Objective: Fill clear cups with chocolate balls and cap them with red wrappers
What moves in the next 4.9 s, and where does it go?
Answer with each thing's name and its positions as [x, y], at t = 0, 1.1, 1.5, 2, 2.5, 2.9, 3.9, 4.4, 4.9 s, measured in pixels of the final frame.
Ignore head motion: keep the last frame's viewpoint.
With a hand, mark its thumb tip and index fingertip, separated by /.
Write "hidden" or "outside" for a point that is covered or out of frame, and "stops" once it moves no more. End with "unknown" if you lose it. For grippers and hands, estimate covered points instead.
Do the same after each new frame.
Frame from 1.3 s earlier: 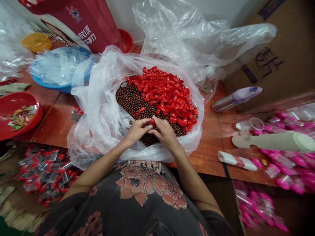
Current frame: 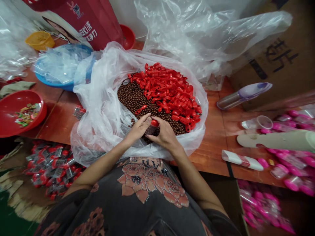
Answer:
clear plastic cup: [152, 129] hidden hidden hidden [83, 121] stops
red plastic cap: [155, 123] hidden hidden hidden [86, 116] stops
clear plastic cup: [126, 82] [126, 82] [126, 82] [129, 92] [144, 103] [148, 103] [155, 115] [156, 121] [152, 126]
red plastic cap: hidden [146, 134] [153, 120] [164, 120] [163, 120] [167, 118] [164, 109] [159, 113] [155, 117]
right hand: [147, 134]/[152, 117] [144, 132]/[142, 125] [152, 119]/[150, 116] [166, 123]/[165, 115] [165, 123]/[164, 117] [168, 119]/[167, 114] [166, 111]/[165, 105] [161, 115]/[158, 110] [158, 118]/[153, 114]

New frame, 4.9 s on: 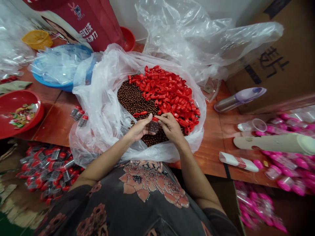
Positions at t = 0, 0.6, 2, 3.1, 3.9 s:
clear plastic cup: [153, 128] [145, 125] [151, 130] hidden [74, 112]
red plastic cap: [155, 119] [147, 119] [152, 123] hidden [77, 108]
left hand: [153, 115]/[158, 122] [145, 115]/[154, 116] [153, 117]/[155, 123] unknown
right hand: [159, 121]/[153, 116] [159, 120]/[157, 117] [146, 134]/[151, 119] [147, 119]/[144, 115] [146, 109]/[147, 98]

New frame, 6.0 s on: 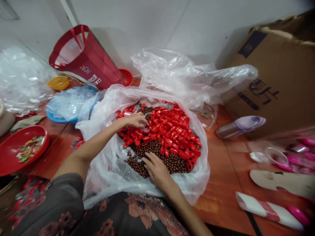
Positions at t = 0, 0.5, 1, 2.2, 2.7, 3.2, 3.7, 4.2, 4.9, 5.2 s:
clear plastic cup: [145, 125] [134, 153] [149, 163] [160, 149] [156, 152] [146, 154] [154, 160] [148, 162] [150, 167] [149, 168]
red plastic cap: hidden hidden hidden hidden [167, 141] [164, 139] [163, 153] [152, 156] [152, 157] [149, 157]
left hand: [143, 126]/[148, 126] [136, 154]/[136, 143] [150, 163]/[150, 158] [164, 153]/[163, 147] [157, 157]/[157, 148] [147, 159]/[148, 149] [153, 165]/[154, 156] [153, 165]/[154, 158] [151, 166]/[151, 159] [151, 167]/[151, 159]
right hand: [147, 165]/[142, 158] [155, 161]/[152, 155] [153, 168]/[151, 159] [168, 150]/[167, 143] [169, 144]/[164, 137] [163, 143]/[163, 137] [164, 156]/[161, 150] [154, 160]/[152, 152] stops

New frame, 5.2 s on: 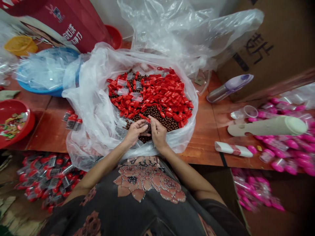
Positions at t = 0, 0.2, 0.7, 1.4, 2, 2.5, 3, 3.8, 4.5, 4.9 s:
clear plastic cup: [147, 128] [146, 125] [146, 124] [147, 125] [145, 127] [146, 130] [143, 134] [98, 124] [64, 117] [64, 117]
red plastic cap: [147, 119] [147, 118] [148, 120] [148, 118] [146, 119] [145, 123] [144, 126] [101, 118] [67, 112] [67, 112]
clear plastic cup: [137, 98] [137, 98] [137, 98] [137, 98] [137, 98] [137, 98] [137, 98] [137, 98] [135, 94] [133, 104]
red plastic cap: hidden hidden hidden hidden hidden hidden hidden [159, 114] [165, 113] [162, 122]
left hand: [148, 126]/[148, 122] [147, 124]/[147, 120] [147, 125]/[148, 119] [148, 125]/[150, 118] [143, 118]/[148, 115] [141, 116]/[151, 115] [144, 120]/[150, 131] unknown
right hand: [151, 122]/[147, 116] [154, 119]/[150, 113] [156, 118]/[155, 116] [155, 121]/[152, 118] [146, 131]/[148, 118] [146, 135]/[146, 120] [143, 139]/[144, 121] [158, 117]/[156, 114] [162, 117]/[162, 112] [164, 125]/[163, 118]

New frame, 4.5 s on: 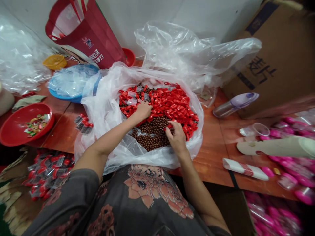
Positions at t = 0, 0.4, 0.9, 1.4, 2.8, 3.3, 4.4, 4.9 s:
clear plastic cup: [143, 104] [141, 113] [159, 125] [165, 125] [157, 133] [154, 137] [142, 138] [87, 124]
red plastic cap: [170, 123] [166, 132] [177, 134] [180, 133] [161, 127] [154, 129] [142, 131] [89, 120]
left hand: [150, 111]/[151, 110] [143, 116]/[145, 110] [159, 126]/[160, 123] [165, 127]/[165, 122] [153, 124]/[159, 129] [150, 128]/[158, 133] [135, 124]/[141, 123] [86, 108]/[87, 108]
right hand: [168, 127]/[168, 122] [169, 135]/[168, 128] [178, 135]/[179, 126] [181, 134]/[182, 127] [155, 137]/[160, 123] [152, 140]/[155, 128] [141, 144]/[143, 126] [149, 121]/[145, 118]

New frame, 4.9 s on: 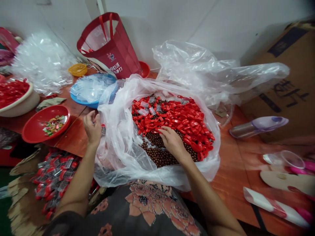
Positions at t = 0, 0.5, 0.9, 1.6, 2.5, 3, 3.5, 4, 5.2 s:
clear plastic cup: [143, 111] [146, 108] [155, 139] [169, 137] [163, 143] [165, 149] [163, 153] [162, 153] [133, 135]
red plastic cap: hidden hidden hidden [199, 145] [185, 143] [171, 145] [168, 146] [166, 146] [136, 131]
left hand: [103, 115]/[104, 114] [147, 114]/[149, 109] [157, 141]/[157, 139] [173, 140]/[172, 138] [166, 144]/[167, 141] [168, 150]/[169, 146] [167, 141]/[171, 146] [164, 142]/[166, 138] [139, 127]/[144, 126]
right hand: [162, 135]/[158, 130] [180, 151]/[176, 146] [177, 145]/[172, 141] [193, 147]/[197, 141] [188, 144]/[187, 139] [173, 150]/[172, 142] [161, 159]/[167, 142] [164, 152]/[166, 141] [155, 155]/[158, 138]

